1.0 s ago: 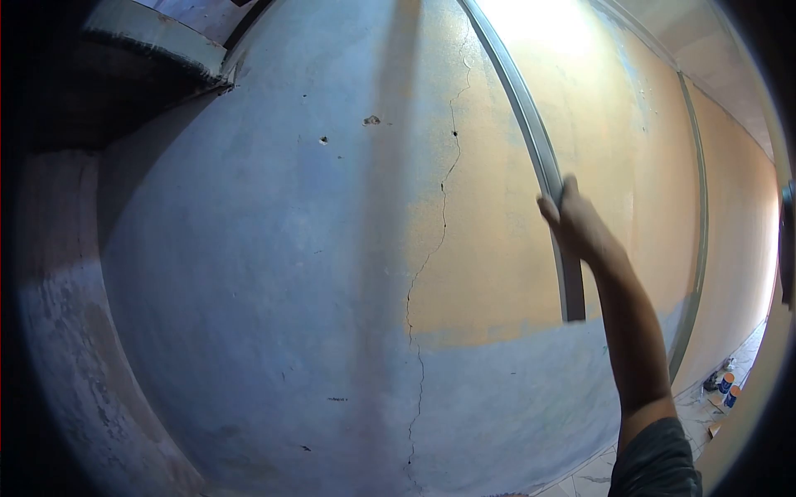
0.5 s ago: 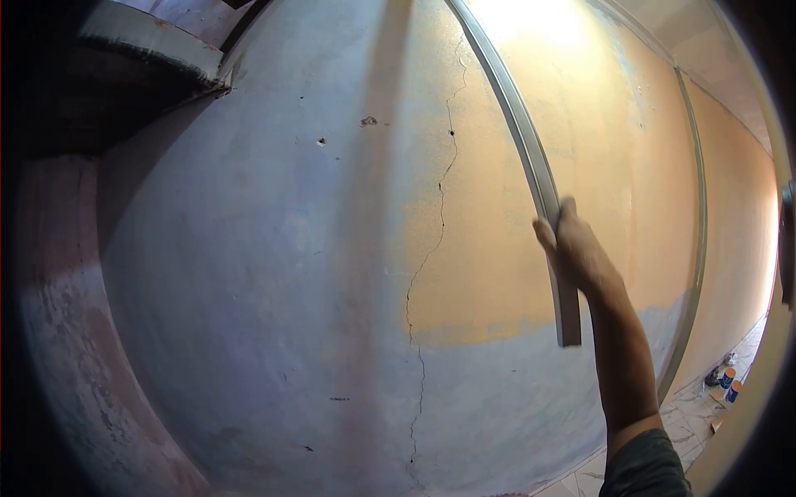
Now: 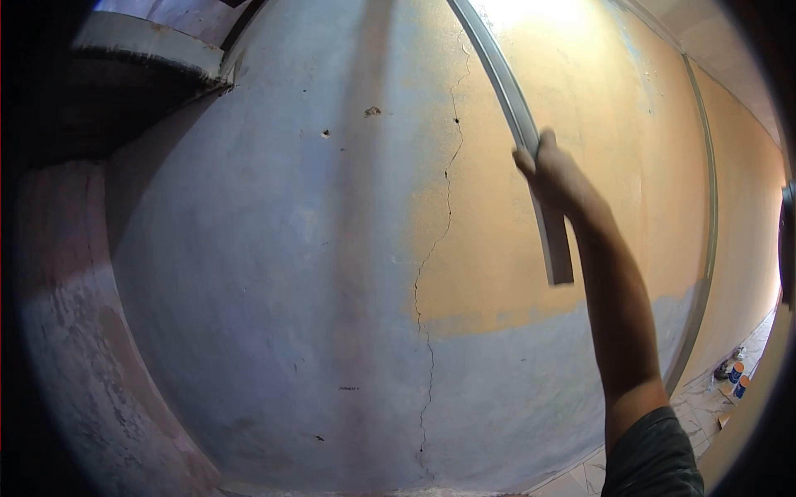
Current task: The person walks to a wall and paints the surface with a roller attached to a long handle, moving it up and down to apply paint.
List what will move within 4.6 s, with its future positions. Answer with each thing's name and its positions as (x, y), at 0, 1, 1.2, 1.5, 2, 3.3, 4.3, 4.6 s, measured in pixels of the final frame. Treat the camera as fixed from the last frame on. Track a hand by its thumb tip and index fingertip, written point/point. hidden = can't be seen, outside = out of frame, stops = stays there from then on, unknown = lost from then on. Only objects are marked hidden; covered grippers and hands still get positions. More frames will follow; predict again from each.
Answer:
paint roller on long metal handle: (500, 75) (473, 233) (477, 262) (469, 313) (457, 379) (489, 261) (554, 180) (524, 231)
left hand: (428, 488)/(429, 488) (469, 409)/(470, 395) (493, 397)/(487, 382) (499, 390)/(488, 379) (486, 449)/(479, 449) (504, 249)/(493, 250) (459, 370)/(463, 359) (427, 407)/(433, 405)
right hand: (519, 151)/(541, 156) (490, 457)/(513, 437) (490, 481)/(511, 461) outside/(500, 495) outside (471, 467)/(479, 453) (579, 333)/(581, 327) (544, 439)/(552, 429)

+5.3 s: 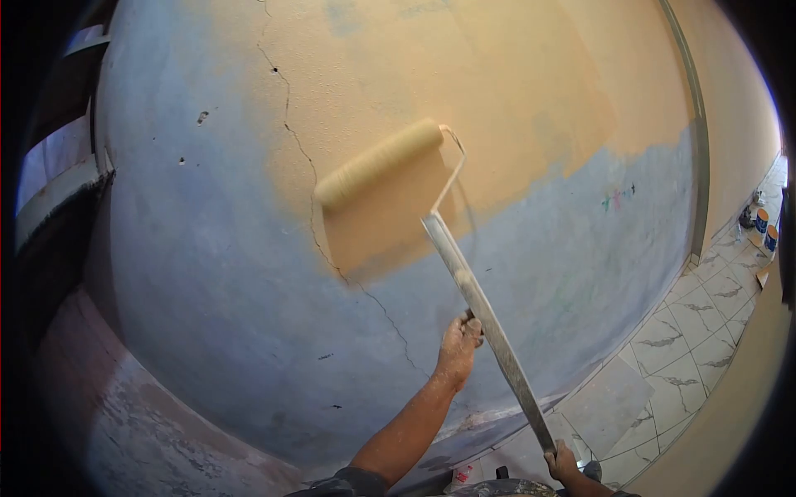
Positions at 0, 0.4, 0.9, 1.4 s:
paint roller on long metal handle: (470, 286) (484, 342) (454, 278) (438, 155)
left hand: (476, 320)/(476, 313) (501, 367)/(502, 366) (469, 302)/(468, 302) (407, 88)/(411, 103)
right hand: (546, 456)/(554, 446) (549, 480)/(557, 476) (515, 463)/(523, 456) (500, 381)/(519, 360)

